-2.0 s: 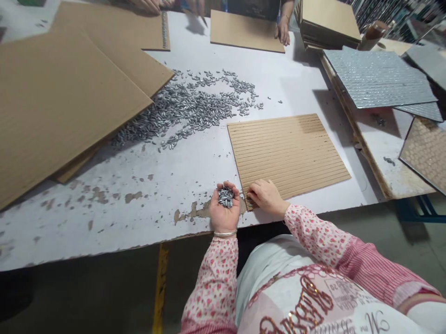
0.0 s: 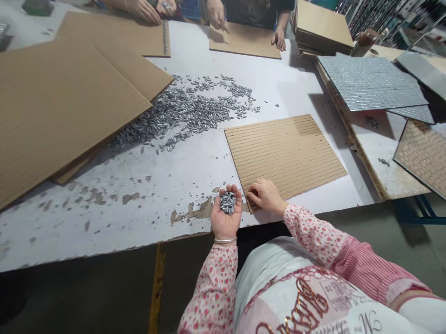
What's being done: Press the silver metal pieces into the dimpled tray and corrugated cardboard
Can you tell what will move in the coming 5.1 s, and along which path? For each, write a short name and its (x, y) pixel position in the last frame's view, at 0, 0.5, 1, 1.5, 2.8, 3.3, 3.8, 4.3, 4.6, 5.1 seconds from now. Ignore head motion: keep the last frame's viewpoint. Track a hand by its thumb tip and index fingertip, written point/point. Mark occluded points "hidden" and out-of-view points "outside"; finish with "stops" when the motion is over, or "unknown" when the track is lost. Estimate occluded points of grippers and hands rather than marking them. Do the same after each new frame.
left hand: (219, 197)/(222, 192) (220, 196)/(222, 190) (224, 196)/(227, 189) (220, 195)/(221, 189) (216, 199)/(218, 194) (215, 199)/(217, 196) (217, 195)/(219, 191) (221, 194)/(223, 187) (224, 193)/(226, 184) (224, 194)/(226, 182)
right hand: (247, 193)/(251, 194) (251, 197)/(254, 196) (241, 197)/(239, 191) (252, 181)/(249, 182) (235, 181)/(235, 181) (240, 198)/(241, 194) (247, 180)/(245, 182) (246, 183)/(249, 184) (233, 196)/(234, 193) (234, 193)/(236, 193)

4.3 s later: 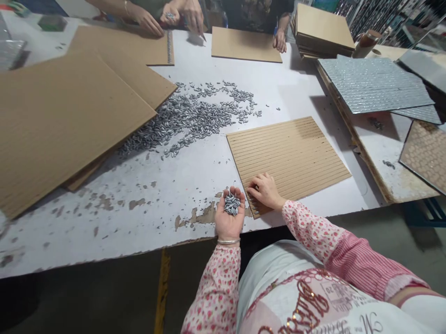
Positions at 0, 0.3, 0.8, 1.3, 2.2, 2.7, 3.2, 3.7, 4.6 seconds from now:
handful of small silver metal pieces: (231, 204) (234, 205) (234, 206) (234, 205) (231, 208) (232, 208) (234, 206) (251, 225) (249, 227)
left hand: (224, 198)/(225, 192) (226, 198)/(228, 189) (226, 199)/(228, 187) (226, 199)/(229, 191) (226, 199)/(228, 195) (226, 199)/(228, 195) (226, 201)/(229, 193) (246, 215)/(249, 206) (242, 219)/(246, 210)
right hand: (248, 188)/(251, 188) (236, 202)/(237, 198) (236, 198)/(238, 198) (252, 183)/(249, 183) (248, 183)/(247, 185) (245, 185)/(247, 186) (248, 189)/(252, 188) (255, 217)/(256, 217) (267, 206)/(270, 207)

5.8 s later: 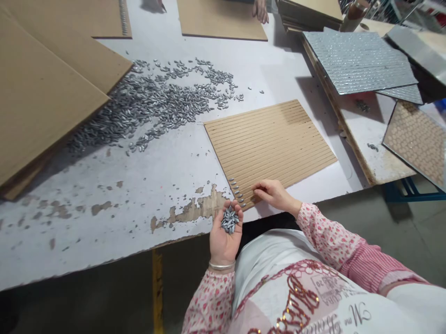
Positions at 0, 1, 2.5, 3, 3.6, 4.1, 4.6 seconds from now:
right hand: (255, 192)/(252, 191) (251, 196)/(253, 195) (250, 190)/(251, 190) (250, 192)/(249, 191) (248, 192)/(250, 191) (236, 211)/(236, 207) (247, 186)/(246, 185)

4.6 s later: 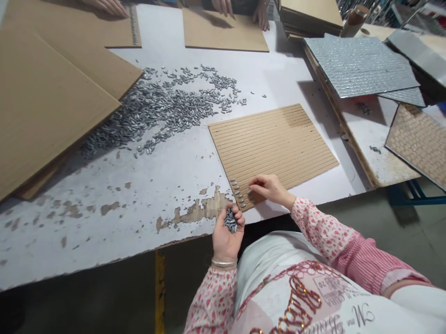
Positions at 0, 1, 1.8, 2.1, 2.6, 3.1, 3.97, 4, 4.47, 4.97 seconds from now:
left hand: (227, 210)/(231, 205) (231, 209)/(232, 202) (228, 210)/(231, 208) (228, 211)/(231, 205) (227, 210)/(229, 204) (227, 210)/(229, 202) (227, 205)/(228, 203) (227, 205)/(228, 202) (232, 199)/(233, 199) (228, 199)/(230, 196)
right hand: (250, 188)/(249, 187) (237, 208)/(233, 204) (247, 184)/(247, 185) (245, 183)/(247, 183) (235, 192)/(242, 190) (233, 210)/(233, 205) (243, 181)/(244, 182) (243, 181)/(244, 182) (235, 205)/(235, 200) (242, 174)/(242, 176)

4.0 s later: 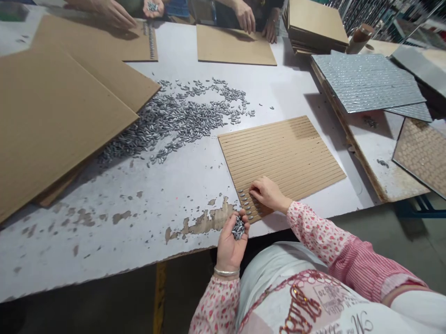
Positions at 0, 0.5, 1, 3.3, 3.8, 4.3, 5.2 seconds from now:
handful of small silver metal pieces: (238, 227) (242, 227) (236, 225) hidden hidden (223, 223) (225, 226)
right hand: (251, 191)/(252, 192) (245, 218)/(244, 213) (250, 185)/(250, 187) unknown

